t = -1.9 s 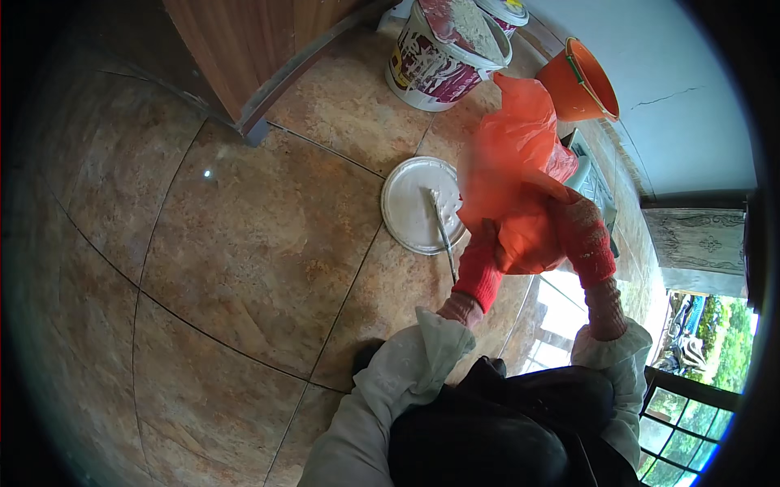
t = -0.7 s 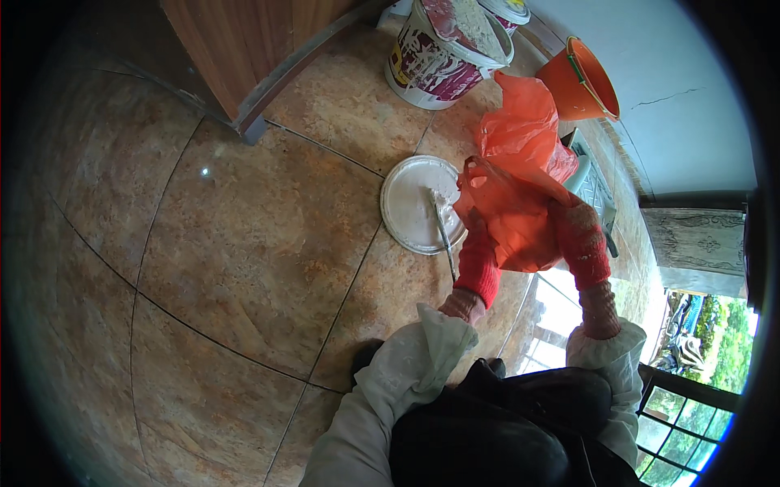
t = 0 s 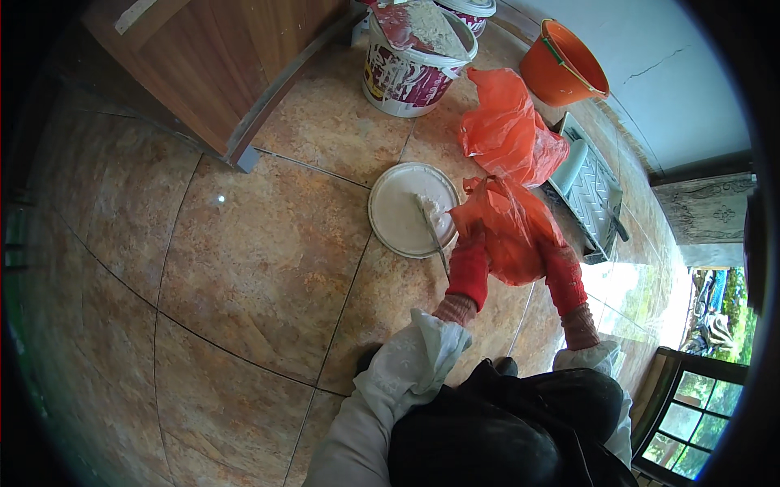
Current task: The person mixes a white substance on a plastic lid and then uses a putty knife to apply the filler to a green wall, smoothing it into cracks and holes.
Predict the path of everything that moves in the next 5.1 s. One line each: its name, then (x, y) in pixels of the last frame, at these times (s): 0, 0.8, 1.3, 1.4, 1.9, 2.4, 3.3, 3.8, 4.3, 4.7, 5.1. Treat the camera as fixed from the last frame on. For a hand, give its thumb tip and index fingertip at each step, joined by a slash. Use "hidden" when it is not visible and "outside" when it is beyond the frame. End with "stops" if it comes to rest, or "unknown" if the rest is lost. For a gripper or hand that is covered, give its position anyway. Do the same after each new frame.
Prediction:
small orange plastic bag: (509, 229) (512, 224) (518, 231) (518, 232) (526, 229) (549, 228) (555, 245) (540, 262) (531, 251) (529, 248) (523, 250)
left hand: (476, 231)/(482, 225) (485, 239)/(485, 212) (495, 240)/(504, 215) (506, 233)/(507, 208) (515, 230)/(510, 200) (551, 232)/(513, 166) (537, 228)/(549, 199) (558, 262)/(567, 248) (557, 238)/(551, 239) (547, 227)/(546, 222) (550, 244)/(545, 232)
right hand: (541, 239)/(536, 236) (521, 240)/(533, 210) (544, 220)/(543, 205) (537, 216)/(539, 205) (549, 196)/(546, 160) (583, 224)/(572, 202) (592, 245)/(592, 216) (569, 228)/(566, 192) (568, 226)/(566, 221) (569, 228)/(565, 231) (546, 236)/(556, 194)

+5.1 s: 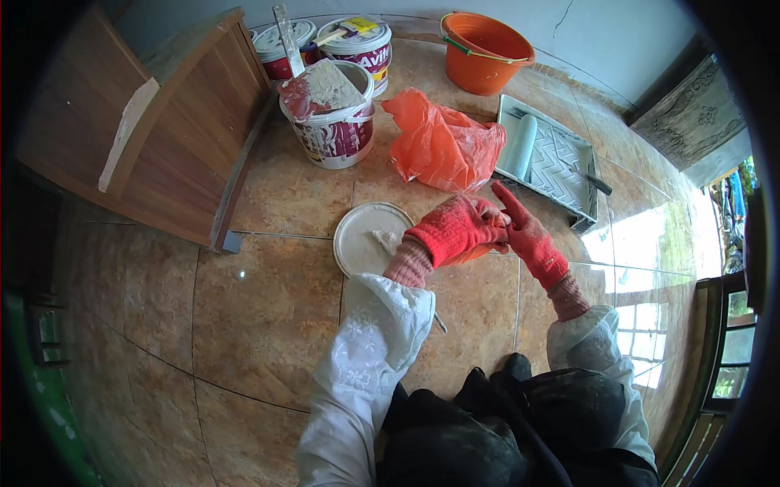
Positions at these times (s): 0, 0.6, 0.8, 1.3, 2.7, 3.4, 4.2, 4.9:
small orange plastic bag: (479, 250) (486, 272) (484, 277) (474, 273) (460, 271) (468, 269) (476, 277) (477, 276)
left hand: (501, 234)/(496, 225) (496, 231)/(503, 219) (499, 245)/(504, 233) (470, 253)/(476, 235) (439, 269)/(431, 263) (446, 266)/(438, 257) (469, 253)/(454, 246) (463, 245)/(459, 239)
right hand: (499, 228)/(497, 184) (499, 240)/(487, 227) (504, 229)/(501, 235) (490, 241)/(486, 219) (487, 231)/(480, 227) (504, 216)/(495, 214) (479, 239)/(471, 232) (475, 252)/(468, 220)

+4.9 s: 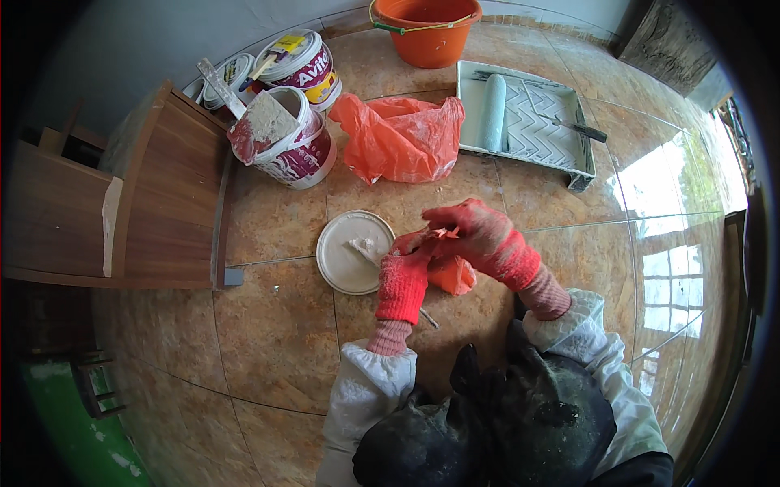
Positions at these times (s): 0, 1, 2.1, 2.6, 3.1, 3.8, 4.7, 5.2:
small orange plastic bag: (452, 270) (453, 265) (482, 227) (493, 227) (546, 220) (415, 60) (404, 159) hidden
large orange plastic bag: (400, 140) (400, 140) (400, 140) (400, 140) (408, 138) (408, 142) (399, 176) (397, 159)
left hand: (433, 240)/(431, 233) (440, 264)/(429, 240) (489, 252)/(476, 262) (401, 114)/(351, 97) (364, 108)/(346, 124) (361, 142)/(346, 137) (354, 118)/(351, 126) (352, 100)/(355, 95)
right hand: (443, 247)/(429, 215) (455, 227)/(447, 207) (521, 171)/(522, 166) (505, 247)/(494, 211) (553, 202)/(549, 197) (430, 27)/(425, 22) (413, 145)/(402, 144) (450, 194)/(433, 170)

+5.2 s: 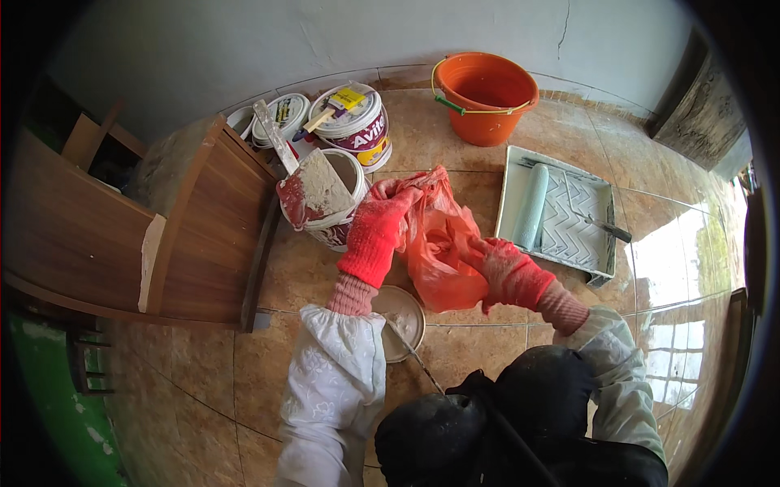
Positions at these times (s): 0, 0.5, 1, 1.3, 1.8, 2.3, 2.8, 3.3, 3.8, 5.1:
large orange plastic bag: (442, 250) (448, 250) (417, 76) outside (197, 39) (177, 114) (202, 133) (184, 129) (151, 92) (222, 167)
left hand: (413, 194)/(416, 186) (461, 178)/(462, 171) (331, 12)/(323, 1) (191, 62)/(175, 70) (189, 181)/(167, 183) (190, 181)/(173, 184) (193, 183)/(178, 184) (189, 183)/(174, 181) (182, 177)/(167, 175) (195, 185)/(186, 179)
right hand: (483, 288)/(472, 263) (451, 188)/(445, 150) (387, 4)/(386, 4) outside (170, 21)/(180, 18) (164, 98)/(161, 99) (189, 118)/(188, 118) (173, 100)/(174, 100) (197, 31)/(189, 32) (215, 169)/(220, 169)

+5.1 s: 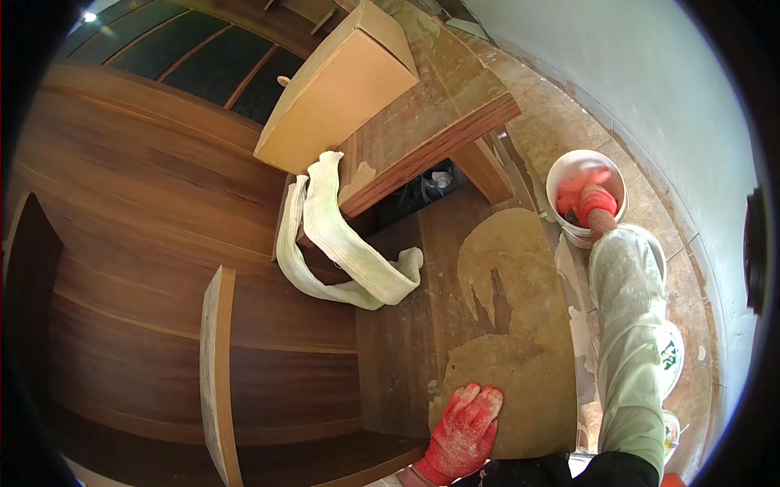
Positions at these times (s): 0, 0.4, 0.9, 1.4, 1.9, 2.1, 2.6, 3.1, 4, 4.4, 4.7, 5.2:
large orange plastic bag: (578, 192) (585, 195) (608, 219) (608, 219) hidden hidden hidden hidden hidden hidden hidden hidden
left hand: (493, 421)/(500, 394) (495, 423)/(502, 397) (506, 410)/(503, 386) outside (455, 474)/(459, 463) (463, 476)/(465, 462) (480, 472)/(480, 456) (484, 470)/(482, 459) (478, 477)/(478, 462) stops
right hand: (570, 191)/(574, 190) (580, 186)/(586, 184) (656, 191)/(672, 171) unknown

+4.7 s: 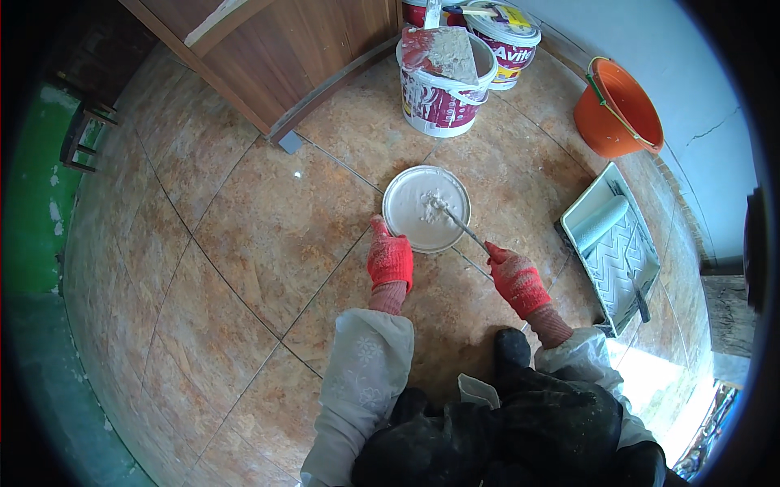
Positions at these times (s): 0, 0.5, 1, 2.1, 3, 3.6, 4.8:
thin stirring stick: (473, 236) (471, 238) (476, 221) (469, 233) (465, 249) (476, 242) (451, 228)
left hand: (400, 236)/(375, 217) (401, 237)/(373, 216) (395, 235)/(371, 214) (386, 227)/(382, 224) (384, 228)/(387, 225) (386, 230)/(374, 219) (392, 233)/(367, 214)
right hand: (492, 264)/(486, 246) (492, 261)/(484, 241) (501, 246)/(491, 224) (492, 261)/(482, 241) (497, 272)/(487, 250) (511, 269)/(499, 249) (474, 256)/(465, 237)

